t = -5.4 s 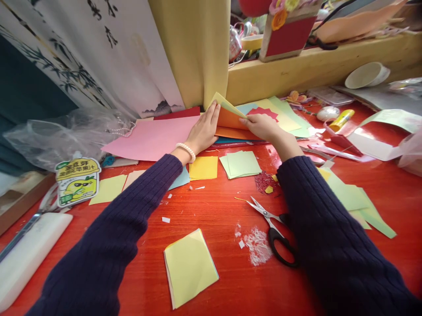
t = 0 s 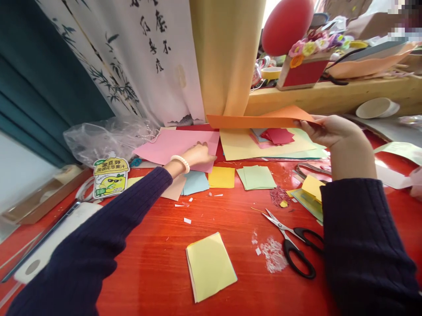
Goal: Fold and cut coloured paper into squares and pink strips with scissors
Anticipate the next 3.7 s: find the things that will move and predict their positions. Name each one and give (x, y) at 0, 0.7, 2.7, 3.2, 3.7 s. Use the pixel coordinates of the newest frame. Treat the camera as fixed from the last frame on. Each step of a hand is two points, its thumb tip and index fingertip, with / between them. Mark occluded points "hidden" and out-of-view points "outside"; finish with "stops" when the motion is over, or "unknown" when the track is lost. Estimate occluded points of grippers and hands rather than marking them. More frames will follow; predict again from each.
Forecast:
large orange paper sheet: (264, 119) (287, 108) (263, 103) (269, 117) (295, 112)
pile of large yellow and green sheets: (264, 144) (264, 144) hidden hidden (296, 153)
right hand: (301, 113)/(297, 114) (321, 118)/(314, 103) (317, 124)/(317, 111) (316, 127)/(320, 115) (350, 128)/(355, 106)

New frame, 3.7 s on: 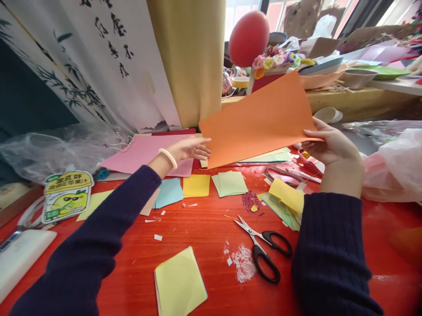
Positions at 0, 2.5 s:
large orange paper sheet: (258, 121) (246, 146)
large pink paper sheet: (146, 153) (155, 149)
left hand: (210, 138)/(209, 145) (184, 172)/(187, 164)
right hand: (303, 135)/(305, 117) (183, 167)/(183, 164)

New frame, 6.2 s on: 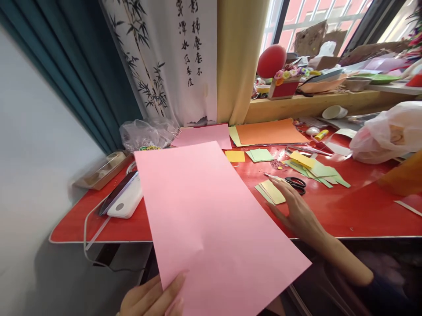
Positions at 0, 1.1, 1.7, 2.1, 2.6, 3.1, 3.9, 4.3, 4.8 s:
large pink paper sheet: hidden (215, 196) (217, 187) (215, 183) stops
right hand: (268, 205)/(271, 183) (260, 243)/(252, 230) (249, 233)/(237, 218) (260, 233)/(242, 219) (257, 230)/(247, 210) (257, 228)/(249, 211) (260, 231)/(247, 214) stops

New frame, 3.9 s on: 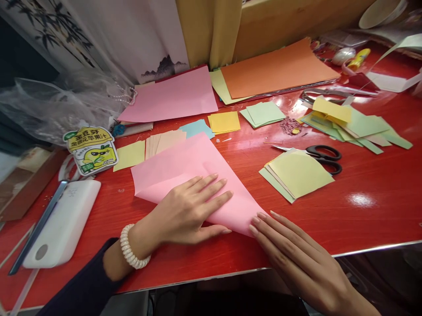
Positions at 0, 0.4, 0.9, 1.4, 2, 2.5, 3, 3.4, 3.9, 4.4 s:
large pink paper sheet: (194, 176) (195, 176) (195, 177) (196, 177) (195, 176) (193, 175) (195, 175) (196, 179) (195, 182) (193, 185)
right hand: (272, 252)/(252, 233) (272, 251)/(252, 233) (271, 251)/(252, 233) (270, 252)/(252, 232) (265, 256)/(252, 232) (271, 256)/(251, 234) (259, 263)/(249, 232) (249, 288)/(252, 230) (261, 279)/(260, 236) (277, 283)/(272, 246)

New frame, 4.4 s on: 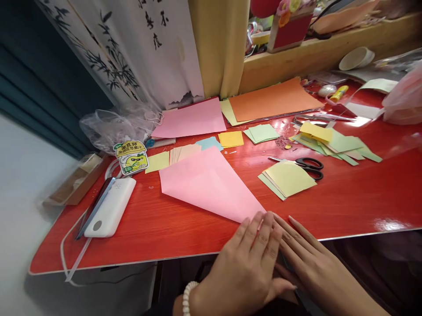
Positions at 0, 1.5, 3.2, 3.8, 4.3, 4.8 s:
large pink paper sheet: (208, 183) (210, 187) hidden (185, 230) (191, 235) (199, 241)
black-handled scissors: (303, 165) (303, 165) (303, 158) (336, 152) outside outside
left hand: (288, 286)/(272, 225) (180, 213)/(174, 197) unknown
right hand: (271, 258)/(265, 226) (289, 253)/(268, 232) (308, 163)/(319, 166) (345, 156)/(337, 149) outside outside/(237, 315)

